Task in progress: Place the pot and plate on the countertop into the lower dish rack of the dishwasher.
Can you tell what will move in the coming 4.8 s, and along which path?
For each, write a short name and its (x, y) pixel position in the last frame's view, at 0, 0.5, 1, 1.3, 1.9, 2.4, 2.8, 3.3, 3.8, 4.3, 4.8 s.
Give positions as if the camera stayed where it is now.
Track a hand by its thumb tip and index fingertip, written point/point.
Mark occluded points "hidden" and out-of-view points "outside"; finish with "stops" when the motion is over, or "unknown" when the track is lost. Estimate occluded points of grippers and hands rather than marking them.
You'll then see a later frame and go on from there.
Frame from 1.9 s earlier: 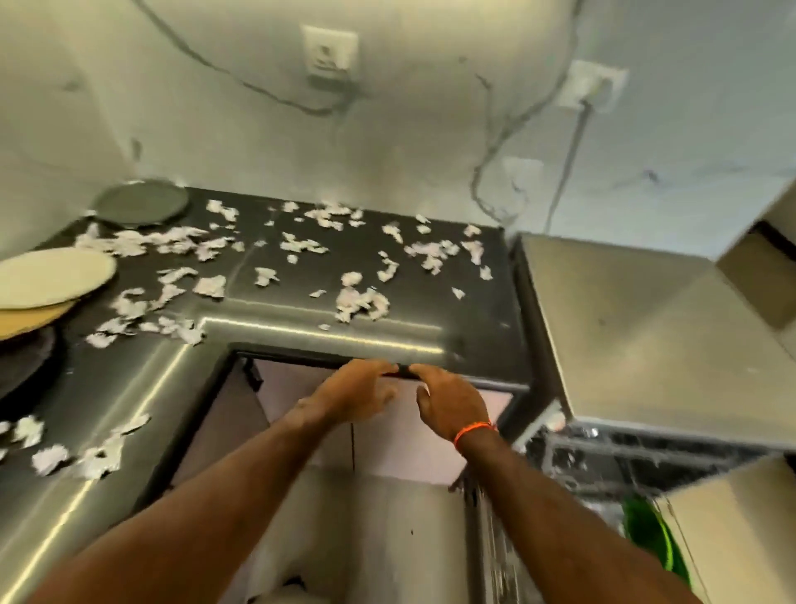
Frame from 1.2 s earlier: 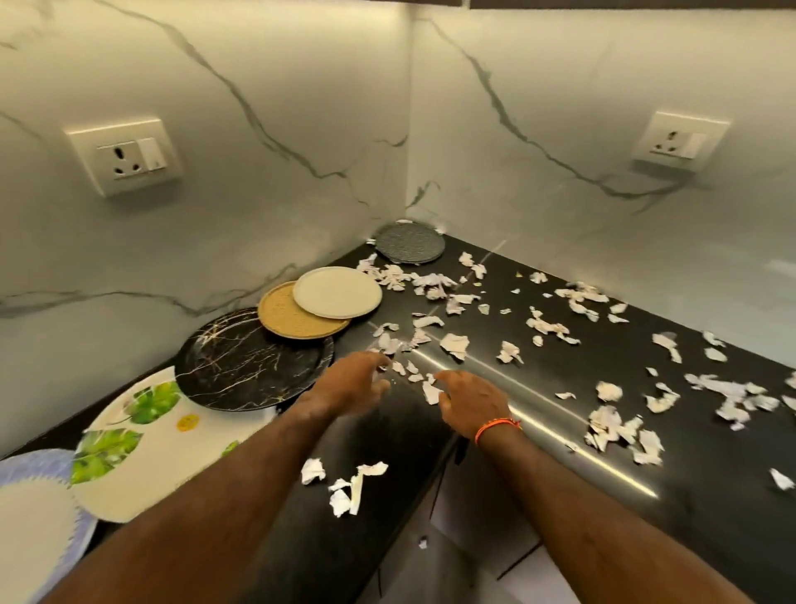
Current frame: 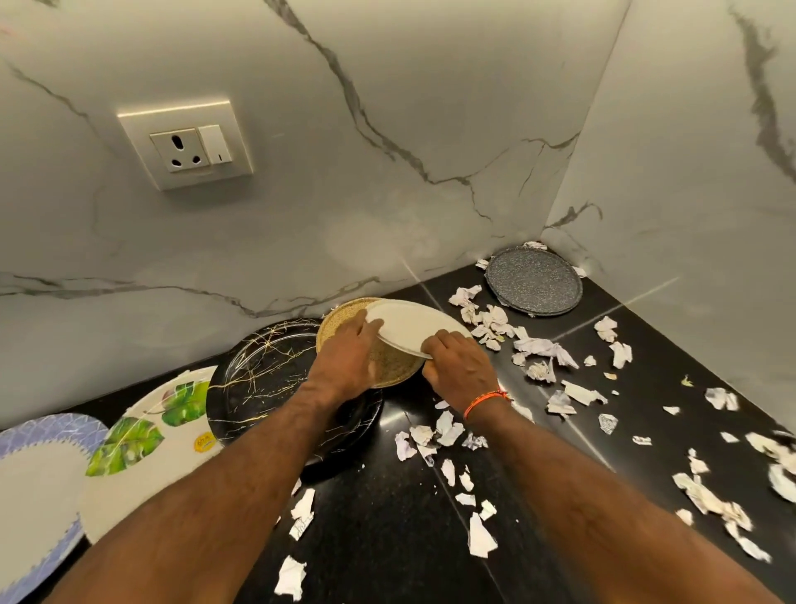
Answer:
small white plate: (417, 326) (462, 394) outside outside hidden outside outside outside outside outside outside
left hand: (376, 364)/(380, 316) (416, 420)/(430, 405) (549, 577)/(578, 573) outside unknown
right hand: (433, 369)/(430, 356) (483, 463)/(475, 429) outside outside unknown

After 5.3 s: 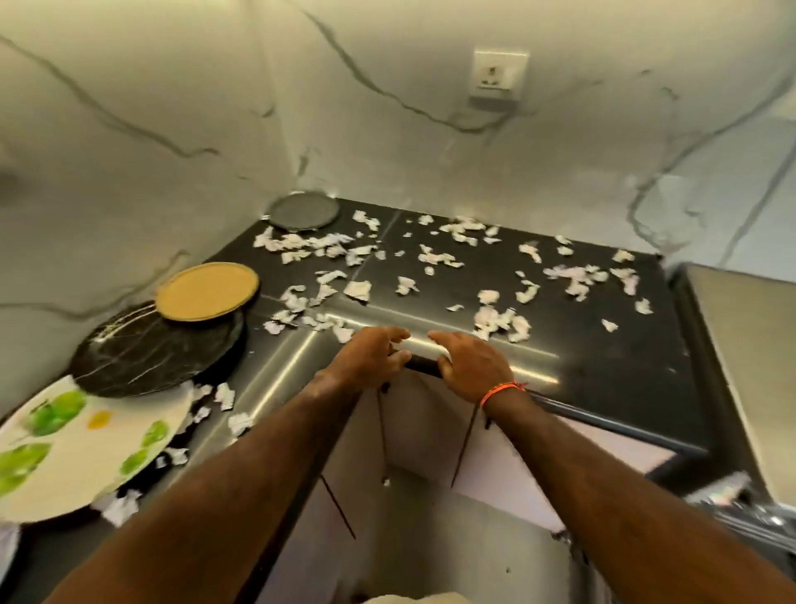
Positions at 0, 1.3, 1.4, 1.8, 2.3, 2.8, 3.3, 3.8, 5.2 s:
small tan plate: (206, 290) (206, 266) (209, 263) (238, 255) (340, 270) (558, 302) outside outside outside
left hand: (408, 355)/(407, 335) (209, 317)/(204, 306) (204, 315)/(198, 298) (207, 301)/(208, 278) (314, 290)/(320, 268) (507, 296)/(517, 288) outside outside outside
right hand: (441, 357)/(429, 330) (244, 299)/(242, 301) (246, 298)/(241, 293) (275, 278)/(266, 271) (377, 300)/(359, 285) (567, 348)/(562, 326) outside outside outside

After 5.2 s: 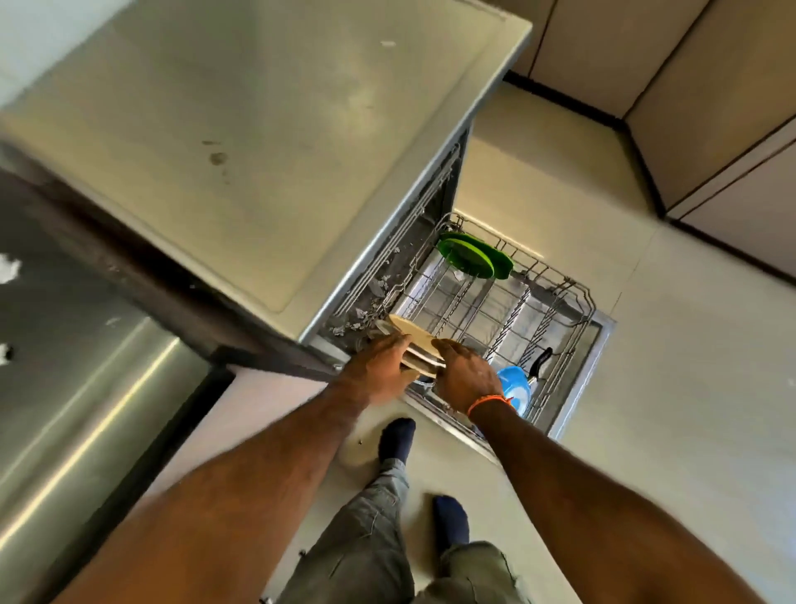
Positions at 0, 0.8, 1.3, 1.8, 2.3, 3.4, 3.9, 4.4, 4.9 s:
small tan plate: (417, 336) hidden hidden hidden hidden hidden hidden hidden (428, 347)
left hand: (417, 369)/(411, 332) outside outside outside outside outside outside outside outside
right hand: (440, 370)/(436, 337) outside outside outside outside outside outside outside outside

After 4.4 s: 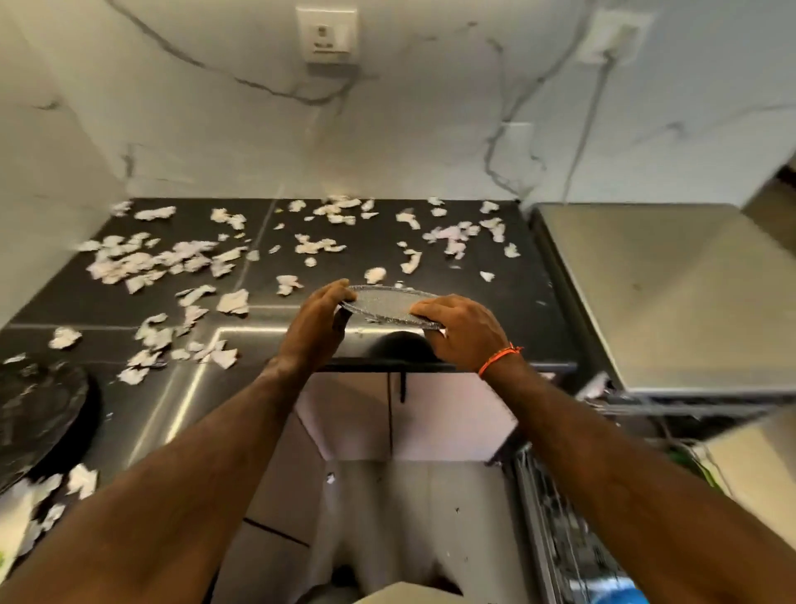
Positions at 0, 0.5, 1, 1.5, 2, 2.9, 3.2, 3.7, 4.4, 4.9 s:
gray speckled plate: (392, 306) (592, 401) (666, 513) (655, 508) (612, 494) (604, 494) stops
left hand: (345, 312)/(353, 300) (560, 378)/(567, 366) (661, 484)/(676, 485) (667, 485)/(677, 488) (611, 480)/(621, 481) (652, 490)/(647, 473) (639, 476)/(625, 461) (465, 428)/(449, 407) (152, 461)/(133, 442) outside
right hand: (429, 330)/(414, 311) (625, 437)/(632, 429) (719, 565)/(706, 546) (706, 546)/(695, 536) (641, 525)/(638, 514) (677, 523)/(671, 502) (658, 485)/(645, 464) (490, 422)/(468, 397) (203, 432)/(180, 411) (68, 430)/(26, 428)

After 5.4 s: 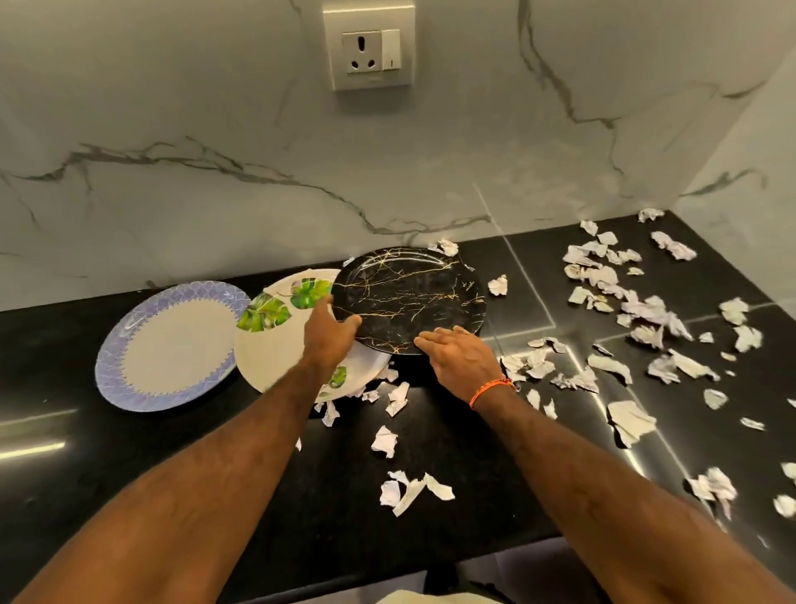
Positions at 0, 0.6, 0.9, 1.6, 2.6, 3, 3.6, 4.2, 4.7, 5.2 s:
black plate with gold veins: (408, 300) (473, 348) (566, 465) outside hidden hidden hidden hidden hidden hidden
left hand: (359, 319)/(332, 301) (396, 315)/(403, 297) (491, 379)/(499, 372) unknown
right hand: (433, 355)/(417, 338) (547, 382)/(582, 354) (679, 573)/(718, 559) unknown

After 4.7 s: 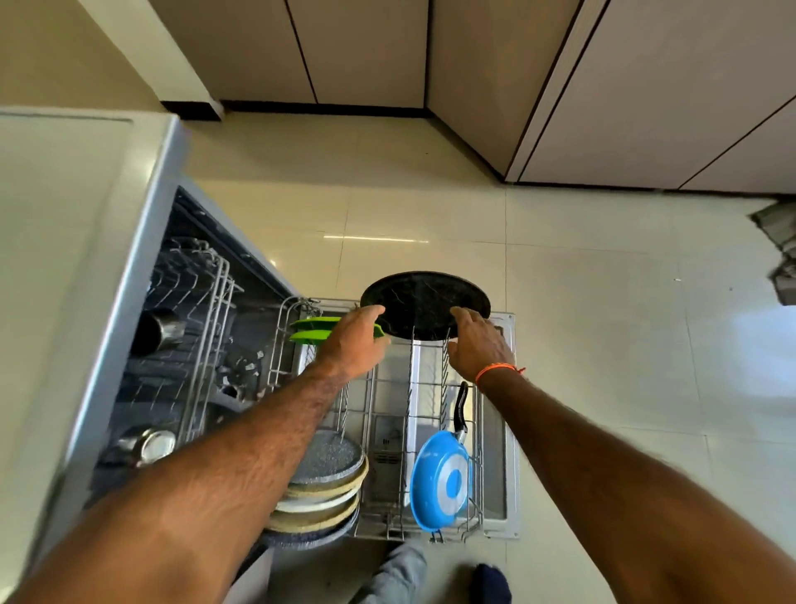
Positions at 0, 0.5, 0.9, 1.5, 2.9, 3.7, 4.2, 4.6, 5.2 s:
left hand: (387, 339)/(378, 308) (332, 554)/(301, 499) outside unknown
right hand: (455, 345)/(457, 308) (399, 514)/(375, 452) outside unknown

